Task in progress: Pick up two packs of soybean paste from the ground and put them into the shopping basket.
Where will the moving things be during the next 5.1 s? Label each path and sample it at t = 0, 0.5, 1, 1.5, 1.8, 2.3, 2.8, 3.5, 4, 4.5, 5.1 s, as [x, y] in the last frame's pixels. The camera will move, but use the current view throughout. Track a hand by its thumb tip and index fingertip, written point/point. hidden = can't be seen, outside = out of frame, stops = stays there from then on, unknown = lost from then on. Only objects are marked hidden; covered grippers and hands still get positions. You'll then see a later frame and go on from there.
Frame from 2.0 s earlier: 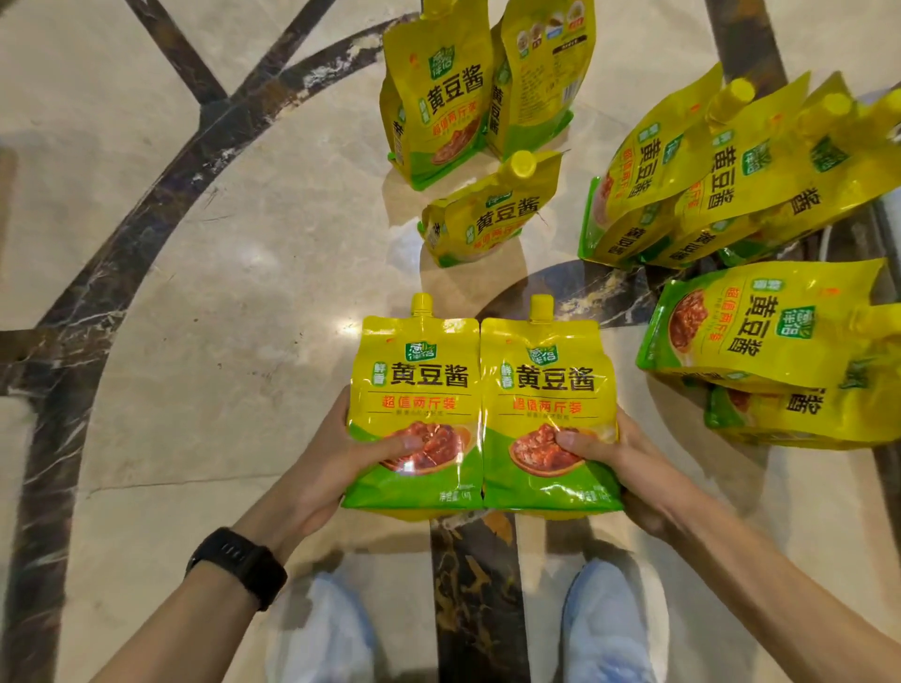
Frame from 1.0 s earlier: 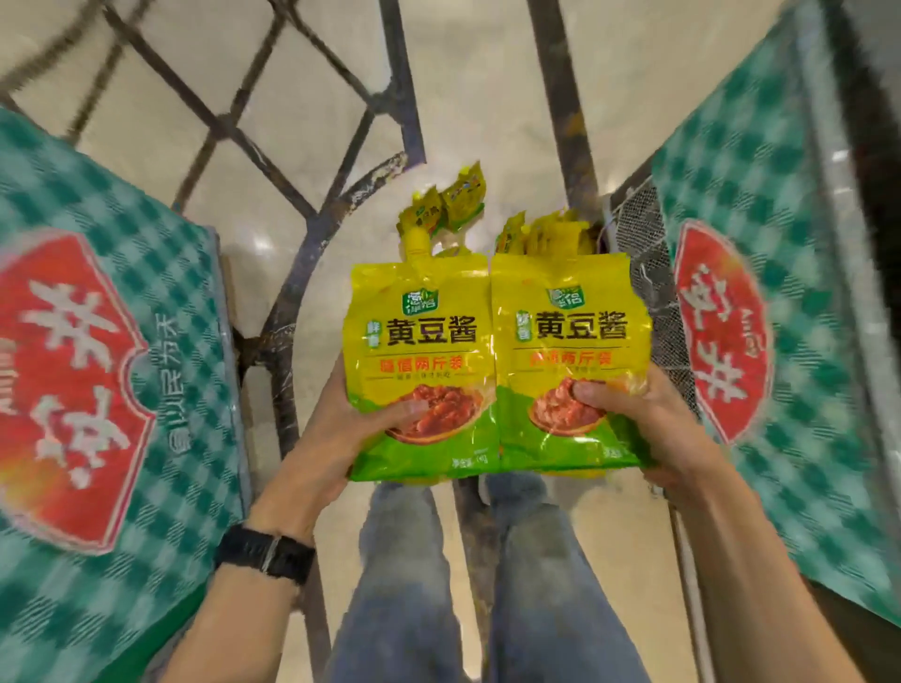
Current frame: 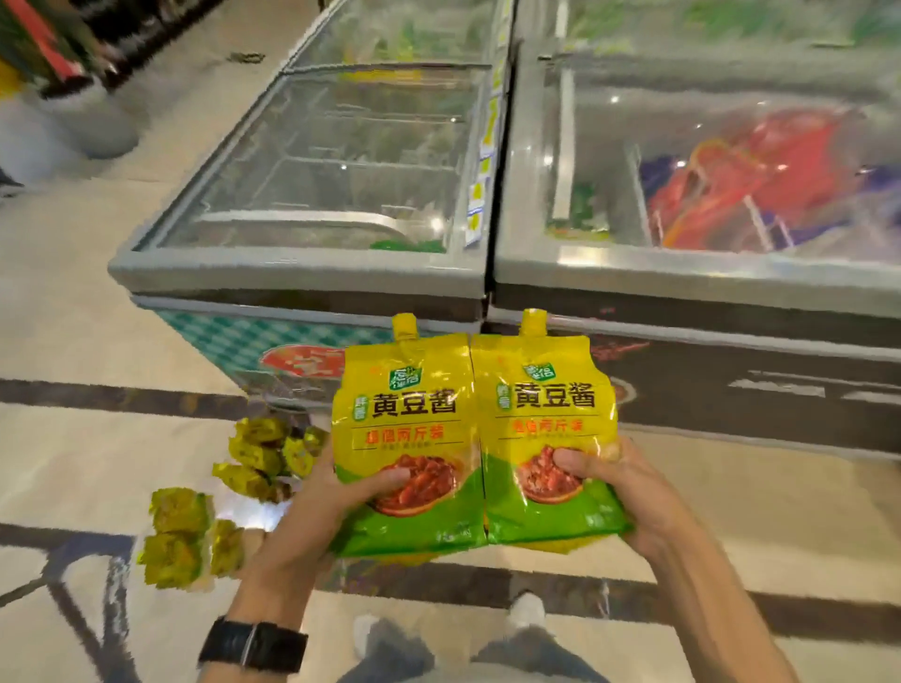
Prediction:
yellow soybean paste pouch: [408, 445] [842, 438] outside outside outside outside outside outside outside outside outside
yellow soybean paste pouch: [546, 438] outside outside outside outside outside outside outside outside outside outside
left hand: [416, 496]/[395, 431] [876, 474]/[806, 423] outside outside outside outside outside outside outside outside outside
right hand: [563, 488]/[538, 437] outside outside outside outside outside outside outside outside outside outside

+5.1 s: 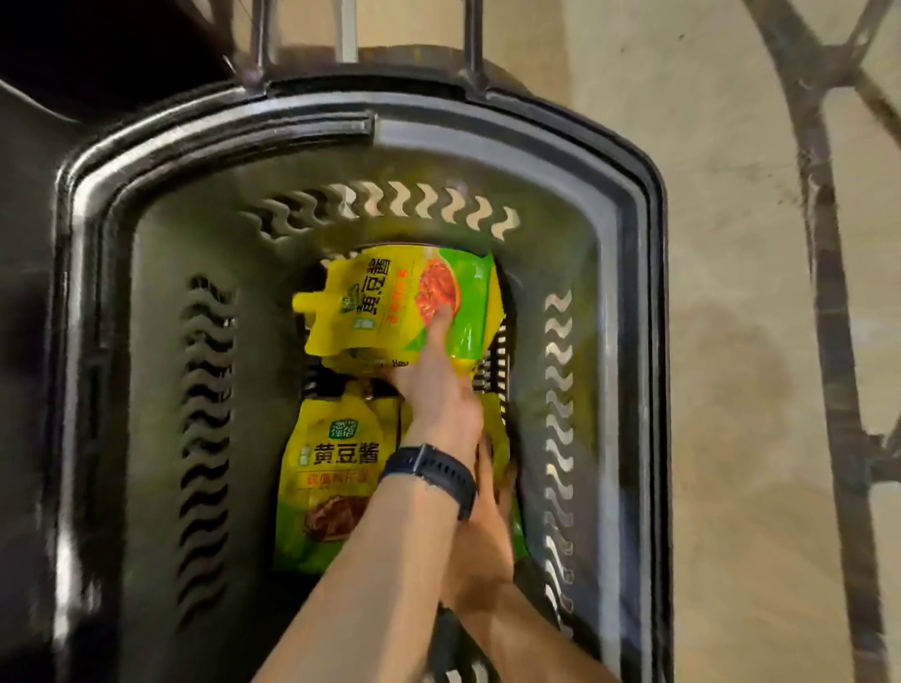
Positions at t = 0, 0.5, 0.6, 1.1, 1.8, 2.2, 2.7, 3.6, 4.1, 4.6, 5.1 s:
yellow soybean paste pouch: [401, 303] [380, 305] [379, 307] [386, 312] [386, 312] [386, 312] [386, 312] [386, 312] hidden hidden hidden
left hand: [453, 307]/[407, 335] [445, 313]/[417, 328] [446, 313]/[402, 322] [383, 340]/[393, 335] [434, 366]/[442, 301] [306, 578]/[279, 475] unknown
right hand: [401, 498]/[427, 430] [418, 496]/[417, 430] [403, 515]/[412, 440] [422, 478]/[411, 417] [425, 488]/[418, 426] [433, 542]/[436, 405] unknown

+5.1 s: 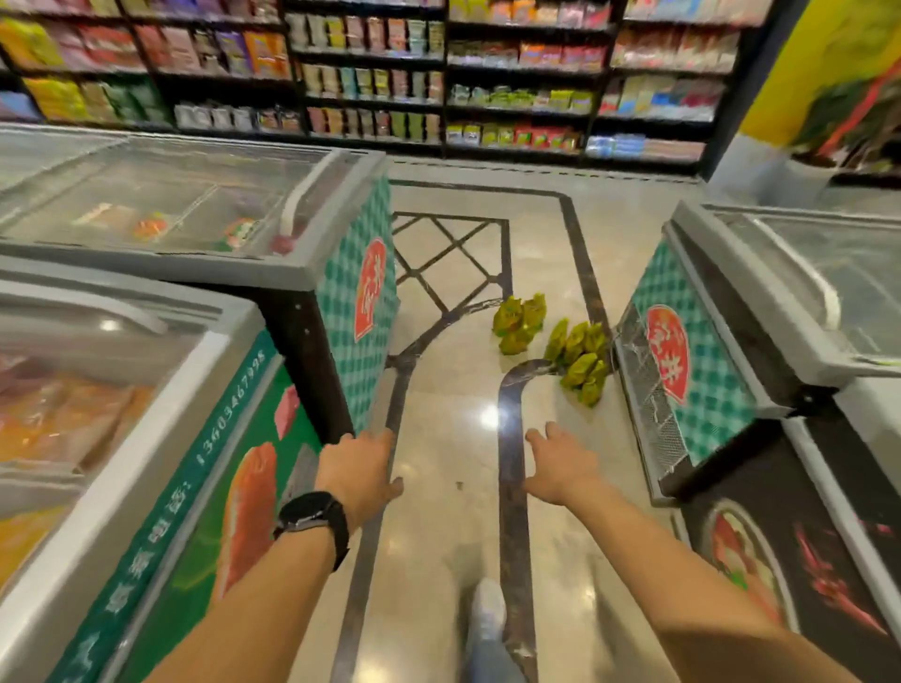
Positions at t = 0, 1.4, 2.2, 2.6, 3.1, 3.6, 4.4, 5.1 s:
yellow soybean paste pouch: [508, 317] [508, 317] [508, 317] [508, 317] [495, 323] [482, 330] [481, 332] [480, 353]
left hand: [402, 475]/[388, 438] [483, 228]/[481, 218] [495, 292]/[491, 284] [507, 314]/[503, 305] [495, 311]/[490, 310] [480, 320]/[481, 318] [481, 330]/[483, 322] [481, 344]/[479, 341]
right hand: [523, 481]/[528, 435] [557, 232]/[559, 222] [531, 309]/[530, 301] [522, 334]/[517, 329] [521, 329]/[516, 326] [511, 323]/[511, 318] [513, 339]/[512, 332] [515, 333]/[513, 331]

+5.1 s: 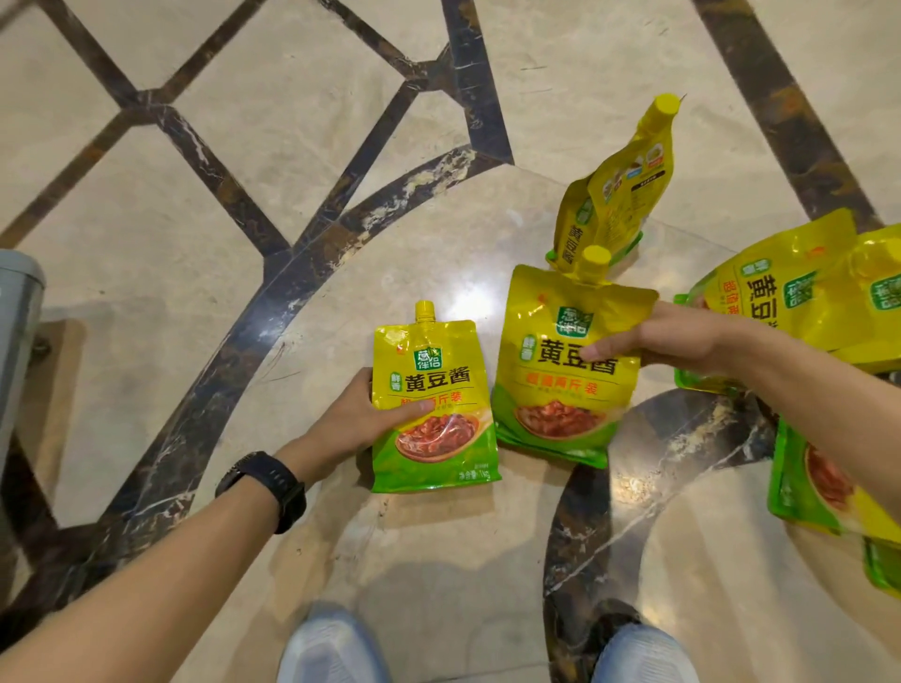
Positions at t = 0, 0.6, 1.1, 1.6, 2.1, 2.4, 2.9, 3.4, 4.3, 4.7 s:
yellow soybean paste pouch: [432, 404] [433, 405] [435, 400] [432, 403] [402, 429] hidden hidden hidden hidden hidden
yellow soybean paste pouch: [567, 366] [554, 376] [549, 391] [550, 399] [581, 430] [880, 526] hidden hidden hidden hidden
left hand: [429, 406]/[419, 378] [430, 405]/[407, 374] [445, 412]/[406, 379] [443, 421]/[415, 386] [405, 457]/[388, 402] unknown
right hand: [583, 359]/[561, 327] [557, 386]/[556, 351] [554, 401]/[545, 375] [553, 409]/[548, 378] [594, 451]/[578, 409] unknown

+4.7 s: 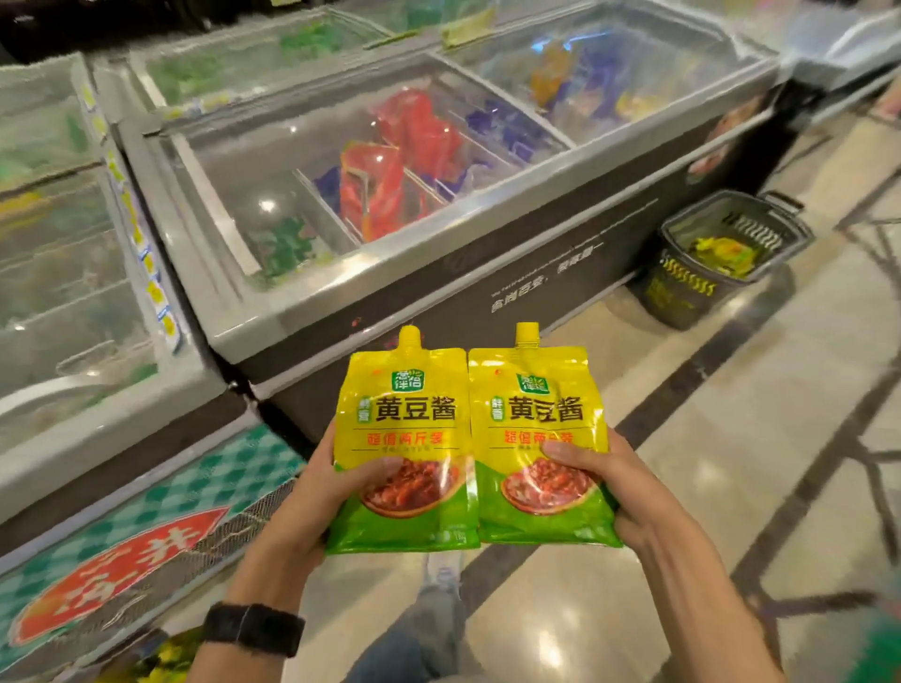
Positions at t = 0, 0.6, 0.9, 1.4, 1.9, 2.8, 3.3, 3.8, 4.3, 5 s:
yellow soybean paste pouch: [404, 451] [543, 297] [638, 279] [747, 219] [777, 175] [774, 143] [714, 242] [691, 259] [681, 269] [681, 269]
yellow soybean paste pouch: [541, 446] [651, 314] [752, 291] [856, 242] [869, 191] [848, 156] [766, 236] [738, 247] [716, 277] [718, 279]
left hand: [410, 483]/[395, 419] [550, 288]/[541, 281] [647, 269]/[633, 258] [779, 198]/[740, 211] [797, 148]/[773, 176] [803, 116]/[767, 140] [722, 236]/[715, 231] [681, 252]/[705, 244] [693, 262]/[694, 260] [697, 266]/[700, 261]
right hand: [545, 468]/[528, 422] [655, 316]/[644, 320] [763, 289]/[732, 305] [871, 230]/[836, 255] [875, 171]/[856, 211] [862, 137]/[836, 175] [766, 231]/[767, 239] [732, 245]/[741, 244] [713, 278]/[734, 281] [710, 272]/[719, 269]

